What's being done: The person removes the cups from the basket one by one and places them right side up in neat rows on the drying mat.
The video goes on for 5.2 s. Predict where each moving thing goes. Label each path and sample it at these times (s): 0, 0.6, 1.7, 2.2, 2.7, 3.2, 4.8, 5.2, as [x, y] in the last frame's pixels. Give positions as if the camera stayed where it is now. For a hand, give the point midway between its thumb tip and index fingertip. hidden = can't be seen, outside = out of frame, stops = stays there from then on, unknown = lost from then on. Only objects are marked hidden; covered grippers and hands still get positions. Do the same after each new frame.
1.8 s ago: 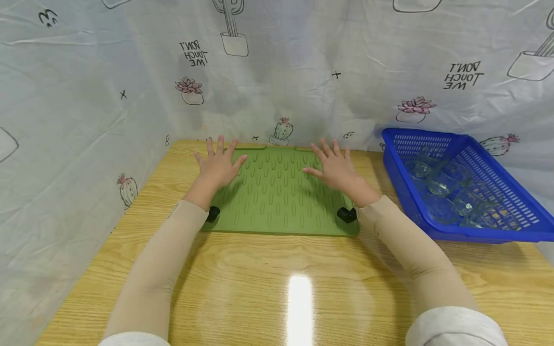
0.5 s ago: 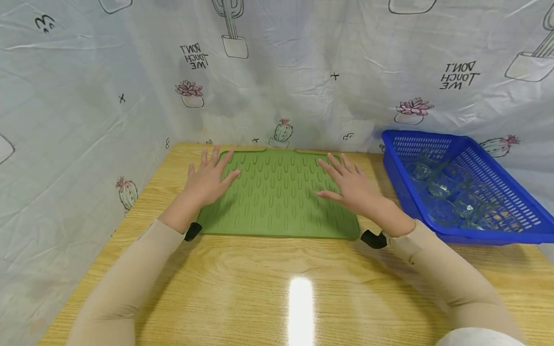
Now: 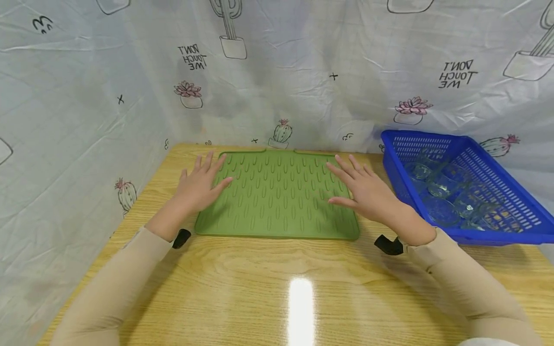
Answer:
left hand: [226, 165] [216, 172] [209, 196] [208, 202] [209, 203] unknown
right hand: [327, 183] [354, 184] [412, 188] [433, 189] [439, 196] [433, 204] [436, 203] [444, 200]

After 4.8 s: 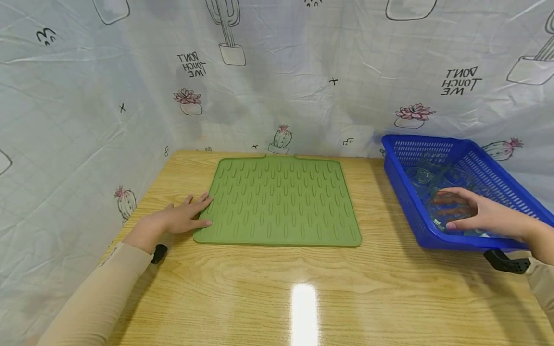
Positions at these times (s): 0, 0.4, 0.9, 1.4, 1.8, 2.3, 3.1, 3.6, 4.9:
clear glass cup: [446, 213] [451, 212] [459, 207] [461, 196] [459, 189] [456, 179] [416, 165] [391, 158] [333, 155]
right hand: [440, 208] [448, 206] [456, 195] [459, 184] [456, 174] [452, 165] [411, 152] [385, 145] [326, 146]

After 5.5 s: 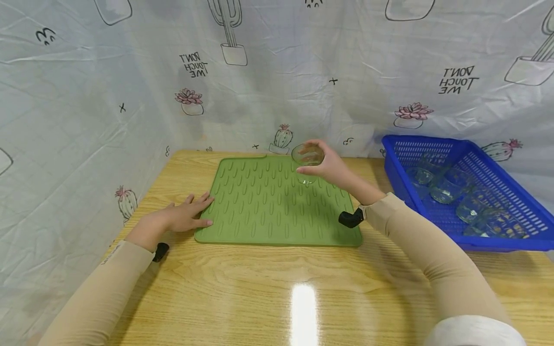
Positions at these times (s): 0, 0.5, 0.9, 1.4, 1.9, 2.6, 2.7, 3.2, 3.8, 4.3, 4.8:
clear glass cup: [306, 164] [286, 172] [268, 175] [257, 178] [252, 176] stops
right hand: [298, 156] [277, 164] [259, 166] [247, 167] stops

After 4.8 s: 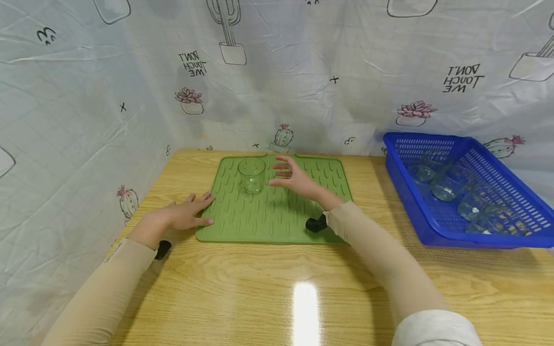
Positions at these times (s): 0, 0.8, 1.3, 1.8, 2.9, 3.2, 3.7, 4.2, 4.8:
right hand: [269, 168] [304, 168] [324, 171] [347, 167] [418, 141] [418, 152] [422, 157] [421, 165] [423, 173]

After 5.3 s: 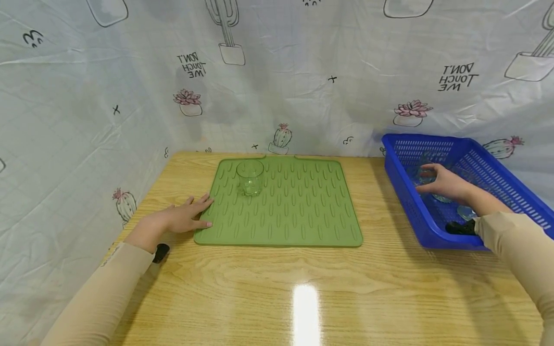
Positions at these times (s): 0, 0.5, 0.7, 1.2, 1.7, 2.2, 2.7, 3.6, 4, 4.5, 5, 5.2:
clear glass cup: [422, 181] [422, 178] [424, 175] [435, 170] [441, 164] [438, 157] [421, 152] [377, 144] [360, 144] [339, 151] [321, 157] [316, 161]
right hand: [420, 178] [423, 175] [426, 172] [437, 160] [439, 148] [434, 141] [417, 138] [370, 133] [352, 136] [332, 142] [314, 147] [307, 152]

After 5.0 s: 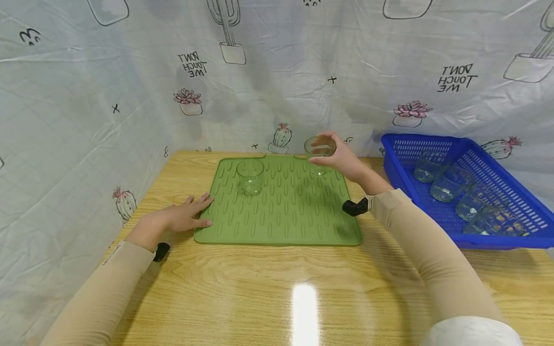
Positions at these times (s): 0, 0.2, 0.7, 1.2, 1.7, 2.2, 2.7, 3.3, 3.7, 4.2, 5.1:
clear glass cup: [319, 157] [314, 160] [303, 169] [297, 176] [294, 176] [290, 178] [290, 178] [288, 178] stops
right hand: [312, 147] [306, 151] [296, 161] [289, 168] [286, 167] [281, 169] stops

